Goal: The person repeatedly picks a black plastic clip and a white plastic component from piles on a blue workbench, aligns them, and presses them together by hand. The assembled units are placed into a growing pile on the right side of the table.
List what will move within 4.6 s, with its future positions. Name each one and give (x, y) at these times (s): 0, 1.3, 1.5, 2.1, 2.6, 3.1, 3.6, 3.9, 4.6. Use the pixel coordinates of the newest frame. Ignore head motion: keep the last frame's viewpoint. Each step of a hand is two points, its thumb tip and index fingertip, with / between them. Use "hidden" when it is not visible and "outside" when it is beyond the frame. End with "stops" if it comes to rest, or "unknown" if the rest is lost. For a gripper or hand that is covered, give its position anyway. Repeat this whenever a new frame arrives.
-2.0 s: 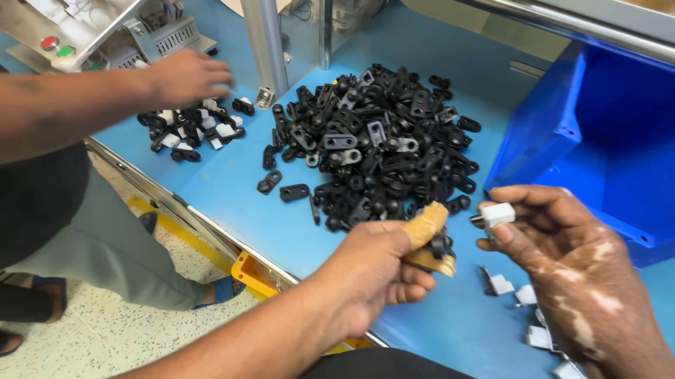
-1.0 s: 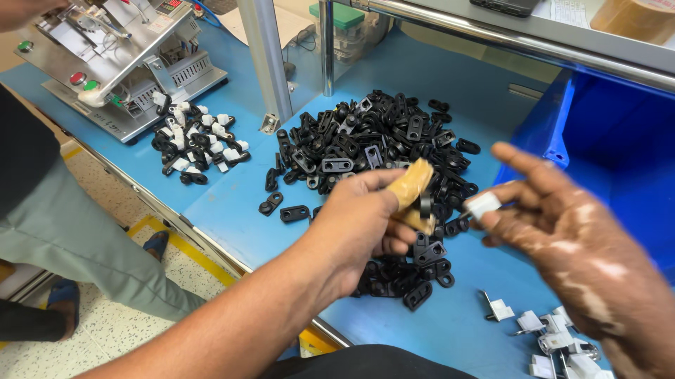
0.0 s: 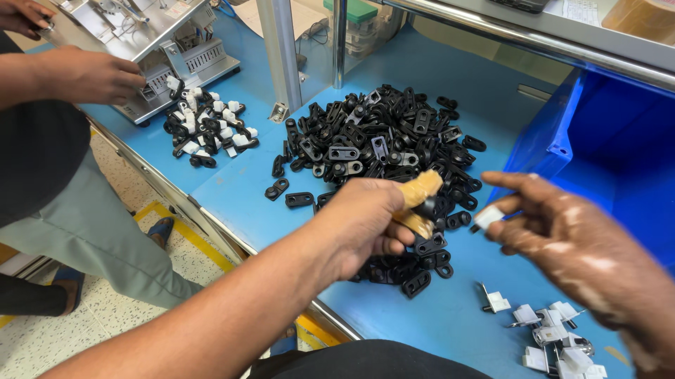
black plastic clip: (426, 207) (427, 198) (462, 206) outside (603, 253) (546, 179) (508, 204) (490, 206) hidden
white plastic component with metal tab: (488, 218) (459, 205) (491, 223) outside (665, 232) (589, 174) (545, 195) (523, 195) hidden
left hand: (410, 200)/(425, 207) (401, 202)/(424, 213) (434, 208)/(455, 223) (666, 263)/outside (611, 219)/(629, 191) (509, 165)/(529, 142) (462, 194)/(479, 199) (444, 199)/(469, 199) unknown
right hand: (498, 236)/(491, 192) (460, 225)/(466, 198) (494, 242)/(498, 213) outside (623, 245)/outside (548, 186)/(626, 167) (513, 209)/(573, 187) (497, 215)/(546, 191) (455, 275)/(462, 252)

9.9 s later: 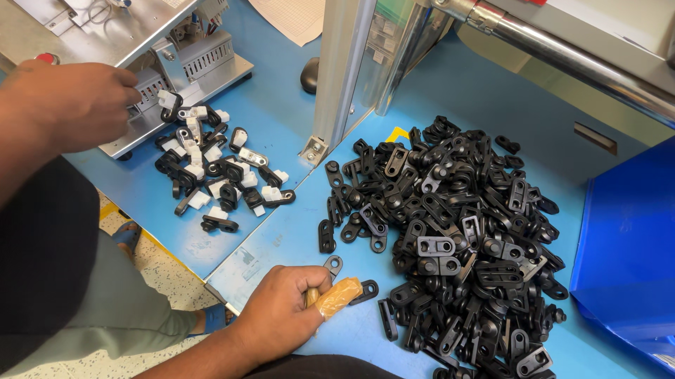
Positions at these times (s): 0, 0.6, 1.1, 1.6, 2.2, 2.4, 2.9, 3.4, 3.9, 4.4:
left hand: (324, 308)/(322, 306) (334, 313)/(321, 306) (339, 312)/(322, 309) (327, 304)/(331, 304) outside (398, 339)/(406, 344) (388, 338)/(387, 348) (436, 361)/(441, 358) outside outside

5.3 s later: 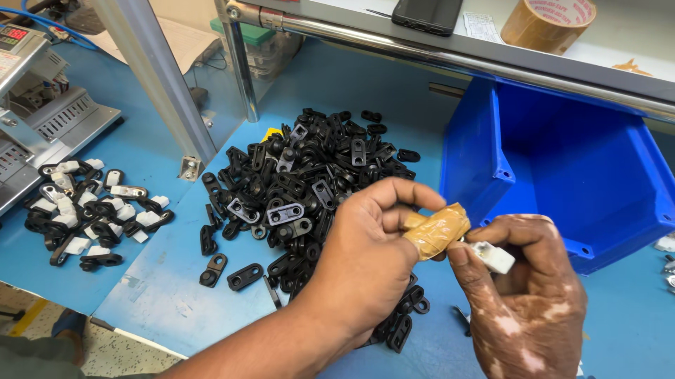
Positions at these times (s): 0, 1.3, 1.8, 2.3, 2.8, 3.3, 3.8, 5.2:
black plastic clip: (464, 251) (484, 258) (534, 276) (524, 276) (546, 305) (422, 310) (136, 232) (329, 238)
white plastic component with metal tab: (494, 258) (473, 273) (527, 288) (520, 289) (538, 312) (423, 315) (144, 224) (324, 247)
left hand: (440, 233)/(446, 201) (462, 235)/(475, 224) (478, 224)/(509, 240) (480, 262)/(512, 229) (489, 257)/(521, 268) (395, 294)/(403, 283) (114, 234)/(131, 226) (292, 218)/(306, 213)
right hand: (456, 248)/(482, 234) (437, 293)/(499, 272) (489, 303)/(584, 256) (487, 303)/(577, 252) (510, 330)/(595, 279) (420, 346)/(452, 279) unknown

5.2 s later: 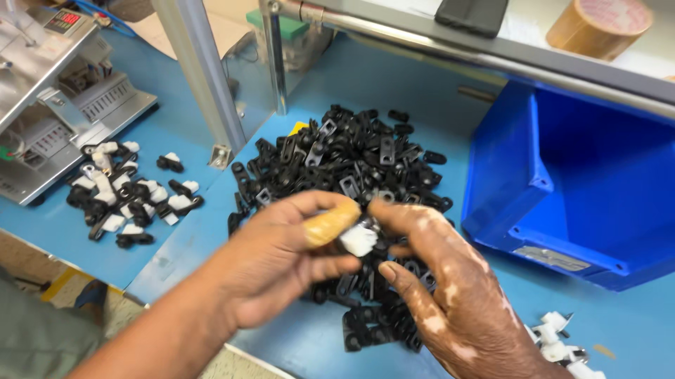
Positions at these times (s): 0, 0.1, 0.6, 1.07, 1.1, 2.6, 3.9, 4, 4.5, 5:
black plastic clip: (364, 232) (387, 234) (446, 230) (454, 242) (457, 244) (462, 241) (429, 180) (377, 184) (197, 174) (237, 170)
white plastic component with metal tab: (359, 240) (382, 225) (465, 229) (478, 243) (482, 245) (475, 239) (426, 156) (350, 162) (204, 175) (229, 175)
left hand: (329, 208)/(342, 205) (363, 205)/(378, 205) (444, 254)/(449, 225) (458, 267)/(471, 231) (463, 271)/(474, 233) (478, 260)/(484, 246) (397, 164)/(413, 163) (352, 170)/(361, 164) (196, 168)/(182, 143) (446, 310)/(440, 288)
right hand: (388, 267)/(390, 202) (404, 255)/(401, 215) (466, 269)/(461, 247) (466, 284)/(466, 271) (470, 287)/(470, 276) (460, 292)/(455, 258) (501, 277)/(465, 282) (503, 274)/(468, 281) (514, 307)/(484, 305) (585, 373)/outside

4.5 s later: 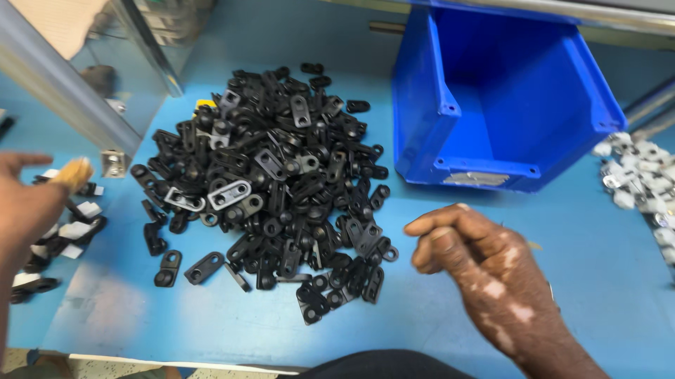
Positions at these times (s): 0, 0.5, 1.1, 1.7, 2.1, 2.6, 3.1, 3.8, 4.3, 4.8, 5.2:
black plastic clip: (84, 189) (104, 177) (104, 177) (104, 177) (104, 177) (104, 177) (104, 177) (104, 177) (104, 177) hidden hidden
white plastic component with metal tab: (93, 189) (106, 185) (106, 185) (106, 185) (106, 185) (106, 185) (106, 185) (106, 185) (106, 185) hidden hidden
black plastic clip: hidden hidden (378, 193) (370, 231) (370, 251) (371, 234) (377, 234) (371, 237) hidden hidden hidden
white plastic component with metal tab: hidden (444, 259) (445, 247) (440, 283) (437, 298) (443, 297) (438, 301) (438, 294) (433, 290) stops
left hand: (79, 183)/(48, 158) (385, 258)/(376, 238) (359, 224)/(379, 189) (354, 221)/(374, 225) (357, 240)/(373, 241) (351, 232)/(372, 223) (355, 236)/(376, 216) (352, 243)/(371, 222) (345, 244)/(369, 223) (344, 248)/(366, 226) (343, 242)/(361, 223)
right hand: (438, 240)/(416, 243) (518, 272)/(529, 274) (431, 257)/(437, 235) (423, 288)/(438, 287) (425, 300)/(444, 299) (433, 305)/(450, 305) (428, 308)/(445, 302) (429, 299)/(444, 300) (423, 295)/(439, 296) (422, 294)/(437, 294) (420, 291)/(435, 290)

